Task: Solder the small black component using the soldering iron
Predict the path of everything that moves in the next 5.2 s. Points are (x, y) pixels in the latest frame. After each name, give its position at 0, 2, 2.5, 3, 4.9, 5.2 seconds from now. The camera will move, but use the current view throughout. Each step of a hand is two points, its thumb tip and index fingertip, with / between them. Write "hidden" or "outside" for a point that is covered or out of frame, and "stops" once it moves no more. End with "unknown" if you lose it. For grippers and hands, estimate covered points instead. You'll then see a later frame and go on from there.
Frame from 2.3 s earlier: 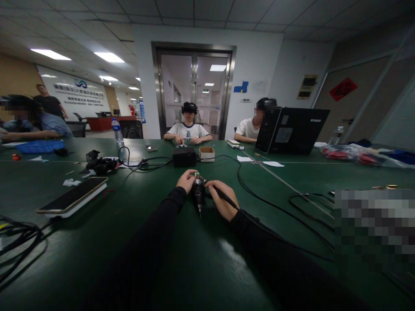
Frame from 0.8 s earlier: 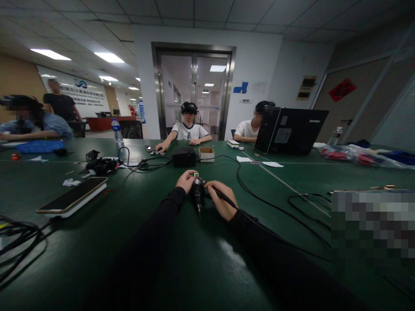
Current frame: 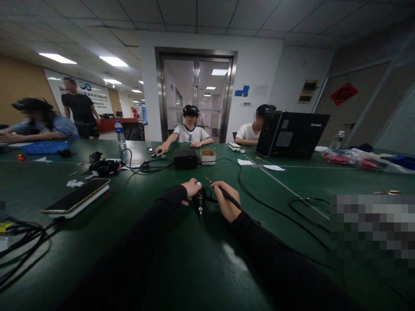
black cylindrical component with metal tip: (200, 198) hidden (102, 232) (185, 202) (199, 196) (199, 196)

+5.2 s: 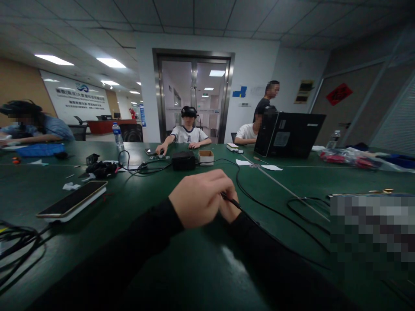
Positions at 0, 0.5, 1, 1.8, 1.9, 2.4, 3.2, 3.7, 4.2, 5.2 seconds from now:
black corded soldering iron: (228, 199) (224, 195) (221, 194) (219, 199) stops
left hand: (217, 196)/(232, 201) (192, 179)/(190, 183) (193, 181)/(197, 181) (195, 183)/(196, 177) stops
right hand: (214, 189)/(210, 192) (215, 188)/(209, 190) (212, 189)/(206, 190) (208, 192)/(201, 192) (207, 192)/(202, 192) (209, 192)/(202, 192) (207, 193)/(201, 193) (207, 194)/(200, 194) (209, 192)/(203, 193) (209, 192)/(203, 193)

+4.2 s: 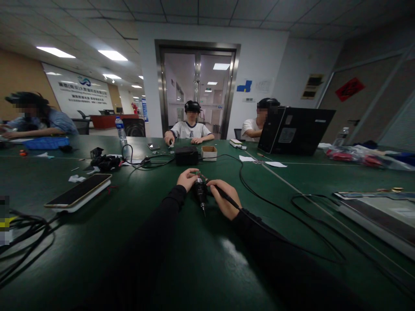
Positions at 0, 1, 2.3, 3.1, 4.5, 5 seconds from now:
left hand: (199, 177)/(199, 171) (198, 177)/(199, 172) (197, 176)/(198, 177) (210, 189)/(202, 181) unknown

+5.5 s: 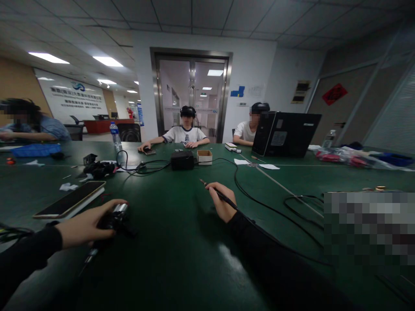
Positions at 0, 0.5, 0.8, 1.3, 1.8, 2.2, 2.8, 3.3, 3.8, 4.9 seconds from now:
black cylindrical component with metal tip: (112, 222) (178, 195) (191, 193) (196, 195) stops
left hand: (114, 228)/(125, 203) (183, 199)/(182, 182) (196, 197)/(193, 181) (200, 199)/(195, 183) (198, 176)/(192, 184) (194, 175)/(196, 186) (192, 181)/(193, 176) stops

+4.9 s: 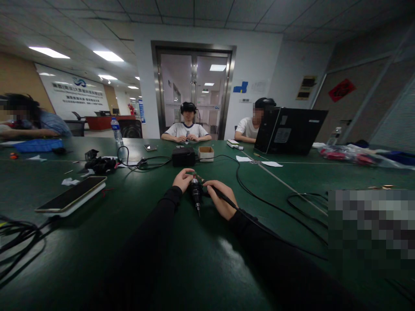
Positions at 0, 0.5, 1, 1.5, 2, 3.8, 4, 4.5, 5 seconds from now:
black cylindrical component with metal tip: (196, 191) (196, 191) (196, 191) (197, 193) (197, 194) hidden (127, 219) (200, 194) (198, 195)
left hand: (195, 177)/(194, 172) (195, 177)/(194, 172) (194, 177)/(194, 173) (192, 177)/(193, 180) (203, 190)/(193, 179) unknown

